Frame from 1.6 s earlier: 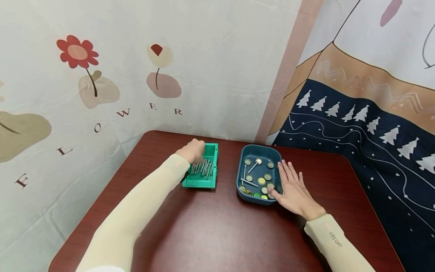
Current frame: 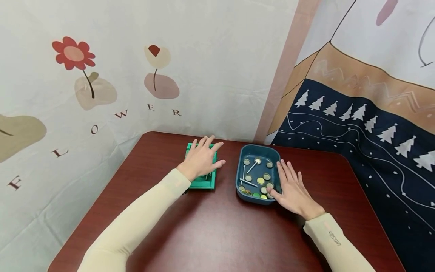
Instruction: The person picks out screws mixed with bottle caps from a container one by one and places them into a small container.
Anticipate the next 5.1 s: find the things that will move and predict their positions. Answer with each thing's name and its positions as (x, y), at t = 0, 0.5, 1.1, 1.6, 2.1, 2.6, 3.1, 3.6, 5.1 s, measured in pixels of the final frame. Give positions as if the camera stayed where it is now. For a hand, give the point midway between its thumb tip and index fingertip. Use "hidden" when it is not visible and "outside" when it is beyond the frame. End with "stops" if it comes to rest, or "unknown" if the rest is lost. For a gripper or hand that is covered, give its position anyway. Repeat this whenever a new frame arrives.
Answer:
long silver screw: (243, 172) (243, 172) (243, 172) hidden hidden hidden hidden hidden (247, 163)
left hand: (218, 152) (231, 157) (245, 163) (251, 168) (253, 167) (254, 167) (252, 169) (250, 173) (244, 166)

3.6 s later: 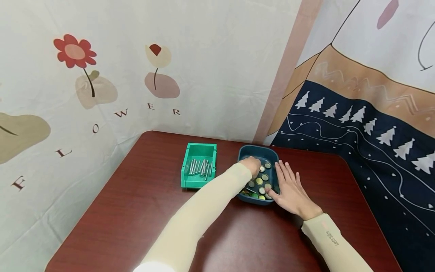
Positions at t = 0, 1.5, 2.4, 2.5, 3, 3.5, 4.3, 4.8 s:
long silver screw: hidden (246, 163) (223, 156) (221, 156) (209, 152) (202, 155) hidden hidden
left hand: (250, 174) (244, 167) (219, 157) (217, 156) (206, 152) (199, 155) (197, 159) (199, 156)

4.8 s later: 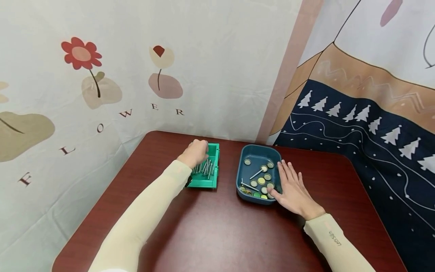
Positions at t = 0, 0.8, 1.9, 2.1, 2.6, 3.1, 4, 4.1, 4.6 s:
left hand: (202, 155) (208, 151) (233, 160) (237, 163) (250, 167) (257, 169) (259, 172) stops

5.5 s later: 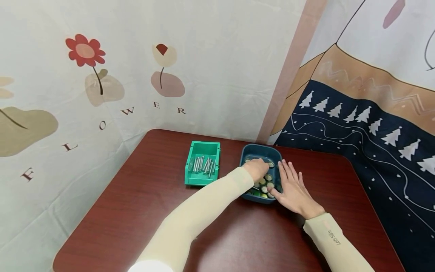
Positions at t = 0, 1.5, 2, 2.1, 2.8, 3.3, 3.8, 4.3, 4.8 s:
long silver screw: hidden (257, 166) (248, 162) (245, 161) (230, 154) (217, 151) (208, 152) (206, 153) hidden
left hand: (259, 174) (254, 169) (246, 163) (244, 162) (228, 156) (213, 151) (207, 152) stops

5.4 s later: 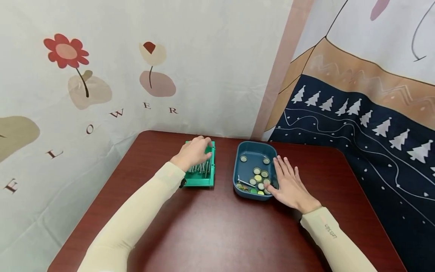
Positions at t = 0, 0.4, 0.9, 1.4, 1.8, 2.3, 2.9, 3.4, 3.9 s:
left hand: (206, 151) (212, 152) (223, 156) (236, 162) (243, 167) (247, 173) (247, 176) (246, 177) (244, 171)

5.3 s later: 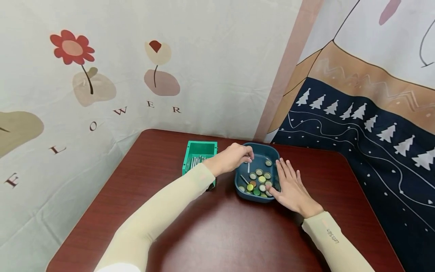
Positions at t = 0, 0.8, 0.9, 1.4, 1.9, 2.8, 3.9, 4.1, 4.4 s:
long silver screw: (249, 166) (231, 160) (228, 159) (215, 158) (205, 161) (200, 163) hidden hidden hidden
left hand: (247, 161) (232, 153) (230, 152) (219, 148) (209, 149) (201, 153) (207, 151) (209, 152) (213, 153)

